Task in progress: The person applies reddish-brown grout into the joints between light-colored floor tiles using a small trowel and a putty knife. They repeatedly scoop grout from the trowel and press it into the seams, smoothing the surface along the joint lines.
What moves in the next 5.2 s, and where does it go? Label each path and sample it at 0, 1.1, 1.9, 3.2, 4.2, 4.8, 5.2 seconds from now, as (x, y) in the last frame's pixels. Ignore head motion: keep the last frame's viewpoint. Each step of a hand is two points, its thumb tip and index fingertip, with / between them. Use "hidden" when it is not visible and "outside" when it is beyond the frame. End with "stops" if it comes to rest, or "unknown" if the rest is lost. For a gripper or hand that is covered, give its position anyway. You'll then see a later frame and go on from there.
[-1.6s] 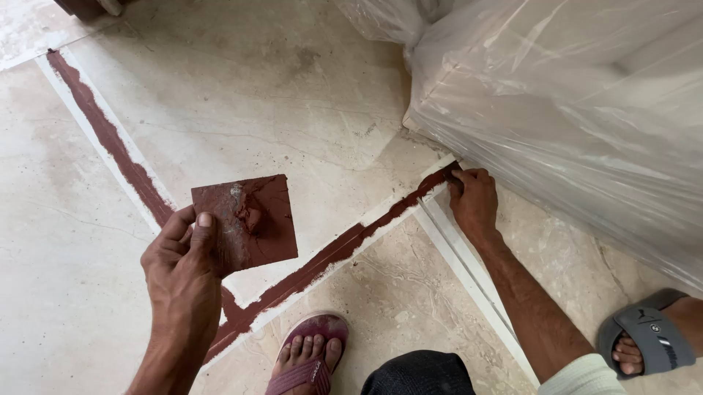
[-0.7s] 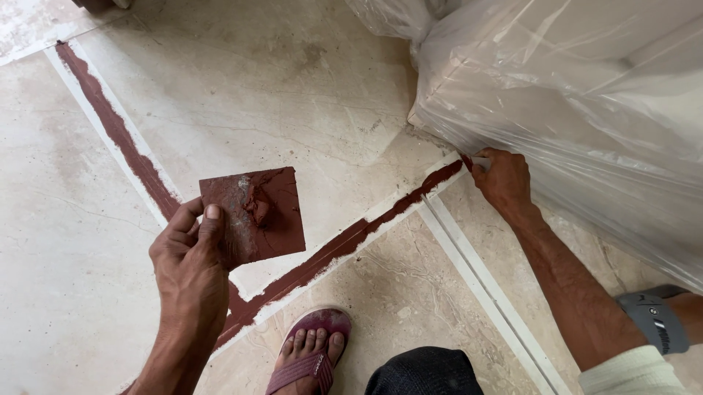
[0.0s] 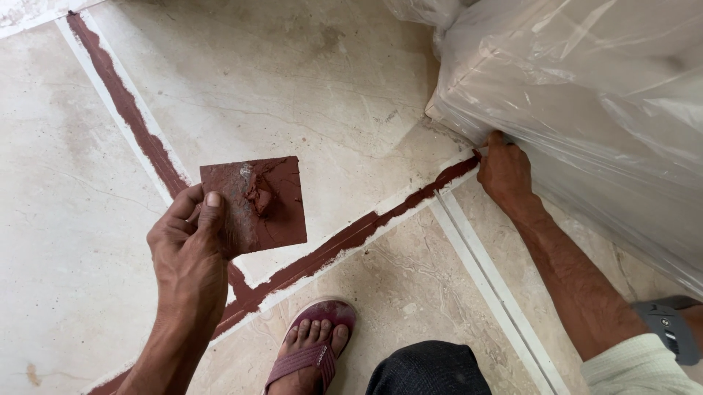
small metal putty knife: (482, 153) (473, 181) (466, 198) (450, 206) (467, 222) (446, 196) (435, 193)
left hand: (215, 196)/(231, 189) (228, 192)/(246, 186) (226, 199)/(246, 193) (218, 198)/(236, 194) (226, 195)/(246, 191) (217, 196)/(238, 194) (212, 198)/(233, 195)
right hand: (485, 161)/(488, 146) (463, 187)/(467, 177) (464, 201)/(468, 193) (446, 208)/(449, 202) (459, 225)/(464, 219) (457, 197)/(446, 191) (434, 203)/(436, 186)

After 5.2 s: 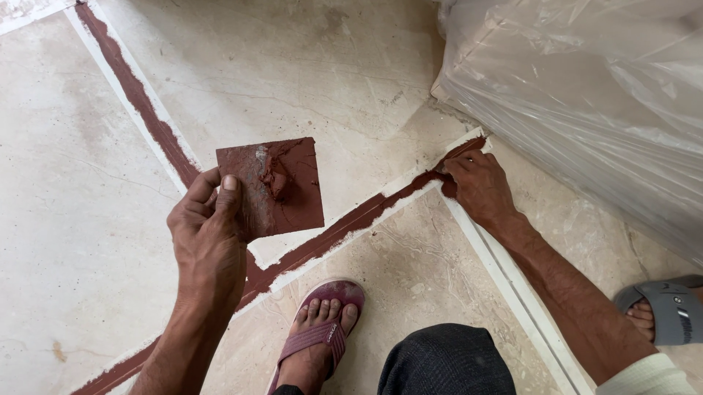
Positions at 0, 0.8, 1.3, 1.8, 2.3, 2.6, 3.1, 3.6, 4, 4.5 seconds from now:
square metal plate with grout: (270, 188) (268, 188) (276, 189) (295, 188) (285, 190) (282, 188) (282, 188) (281, 189) (288, 190) (287, 192)
small metal putty knife: (445, 176) (446, 188) (483, 221) (511, 222) (479, 208) (471, 204) (467, 202) (482, 207) (474, 215) (480, 206)
left hand: (231, 179)/(250, 177) (228, 179)/(248, 176) (238, 180)/(255, 175) (259, 177)/(276, 171) (248, 179)/(266, 173) (244, 179)/(262, 171) (245, 178)/(262, 169) (245, 178)/(262, 171) (251, 179)/(267, 173) (249, 181)/(267, 179)
right hand: (443, 186)/(445, 168) (468, 197)/(451, 190) (495, 228)/(483, 221) (529, 215)/(504, 211) (495, 220)/(479, 196) (504, 213)/(468, 195) (495, 205)/(462, 194) (511, 216)/(484, 200) (494, 221)/(471, 209) (490, 222)/(483, 197)

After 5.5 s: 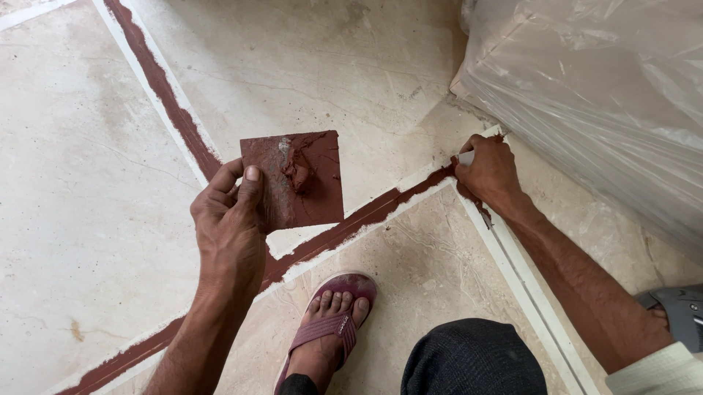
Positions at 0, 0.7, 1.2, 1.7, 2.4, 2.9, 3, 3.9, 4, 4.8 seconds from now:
square metal plate with grout: (292, 181) (299, 179) (292, 174) (372, 186) (402, 202) (365, 192) (352, 190) (321, 196) (317, 195) (325, 199)
small metal putty knife: (464, 159) (407, 184) (439, 207) (512, 212) (461, 216) (486, 206) (482, 197) (409, 191) (414, 189) (504, 161)
left hand: (254, 170)/(269, 164) (260, 167)/(276, 166) (251, 164)/(267, 159) (336, 171)/(352, 164) (367, 180)/(381, 177) (328, 169)/(345, 163) (317, 168)/(336, 162) (286, 174)/(304, 169) (281, 176)/(300, 168) (291, 179)/(308, 171)
right hand: (456, 168)/(464, 158) (413, 189)/(412, 182) (434, 206)/(434, 194) (541, 210)/(512, 204) (460, 242)/(452, 216) (494, 233)/(478, 203) (489, 220)/(477, 197) (431, 203)/(400, 198) (436, 200)/(404, 198) (505, 180)/(493, 148)

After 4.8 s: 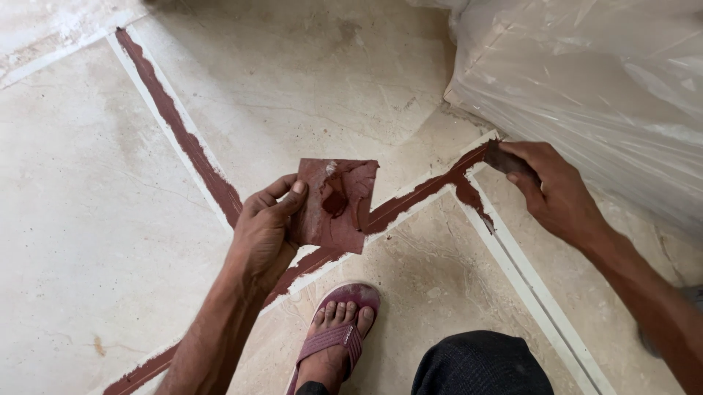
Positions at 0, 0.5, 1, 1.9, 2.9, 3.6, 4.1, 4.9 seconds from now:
square metal plate with grout: (333, 204) (395, 198) (371, 194) (341, 201) (351, 202) stops
small metal putty knife: (506, 160) (456, 194) (503, 191) (471, 164) (488, 176) (471, 176) (480, 186) (465, 177)
left hand: (300, 187)/(316, 178) (360, 175)/(377, 174) (339, 175)/(356, 169) (310, 182)/(329, 175) (319, 178)/(338, 174) (317, 180)/(336, 175) (318, 180)/(337, 174) (323, 177)/(342, 172)
right hand: (509, 178)/(495, 148) (451, 227)/(448, 186) (504, 213)/(493, 189) (488, 173)/(463, 168) (484, 187)/(487, 170) (471, 186)/(473, 168) (489, 197)/(498, 197) (465, 183)/(464, 169)

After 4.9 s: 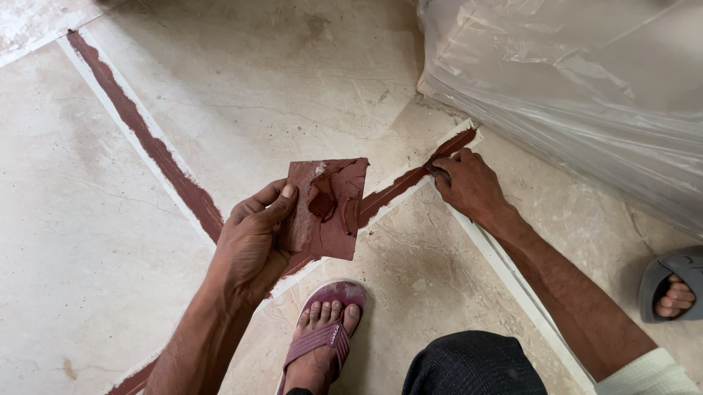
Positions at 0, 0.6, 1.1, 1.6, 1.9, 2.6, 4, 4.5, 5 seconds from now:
square metal plate with grout: (321, 207) (324, 206) (331, 206) (348, 210) (389, 211) (386, 210) (383, 182) (366, 195) (340, 200)
small metal putty knife: (438, 173) (445, 176) (462, 200) (507, 239) (502, 228) (452, 218) (441, 200) (513, 245) (498, 218)
left hand: (288, 187)/(308, 180) (290, 187)/(310, 179) (298, 185)/(318, 178) (317, 188)/(336, 183) (353, 188)/(366, 184) (355, 184)/(373, 183) (346, 164)/(359, 158) (334, 176)/(349, 171) (307, 183)/(324, 179)
right hand: (438, 179)/(437, 165) (446, 190)/(444, 175) (470, 216)/(464, 200) (514, 228)/(496, 231) (519, 244)/(493, 221) (464, 249)/(443, 216) (451, 248)/(447, 207) (526, 240)/(506, 238) (502, 224)/(504, 220)

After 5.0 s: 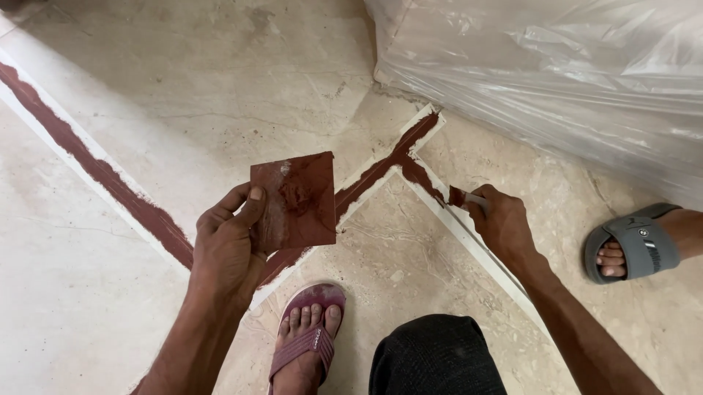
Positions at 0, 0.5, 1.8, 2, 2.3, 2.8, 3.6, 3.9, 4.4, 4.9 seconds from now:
square metal plate with grout: (293, 202) (287, 207) (315, 211) (317, 211) (316, 213) (333, 207) (360, 187) (359, 177) (349, 193) (339, 192)
small metal putty knife: (467, 199) (450, 197) (471, 209) (465, 209) (445, 223) (469, 238) (399, 207) (434, 239) (483, 237) (458, 234)
left hand: (255, 190)/(275, 182) (246, 194)/(266, 185) (281, 193)/(298, 190) (281, 194)/(299, 192) (280, 196)/(298, 194) (299, 190)/(313, 186) (325, 164)/(336, 156) (327, 159)/(339, 151) (322, 171)/(335, 170) (313, 171)/(325, 172)
right hand: (471, 205)/(472, 201) (455, 202)/(458, 195) (469, 210)/(476, 207) (467, 211)/(471, 209) (443, 234)/(448, 228) (465, 250)/(470, 240) (432, 220)/(409, 208) (448, 241)/(436, 234) (485, 242)/(482, 230) (448, 250)/(453, 232)

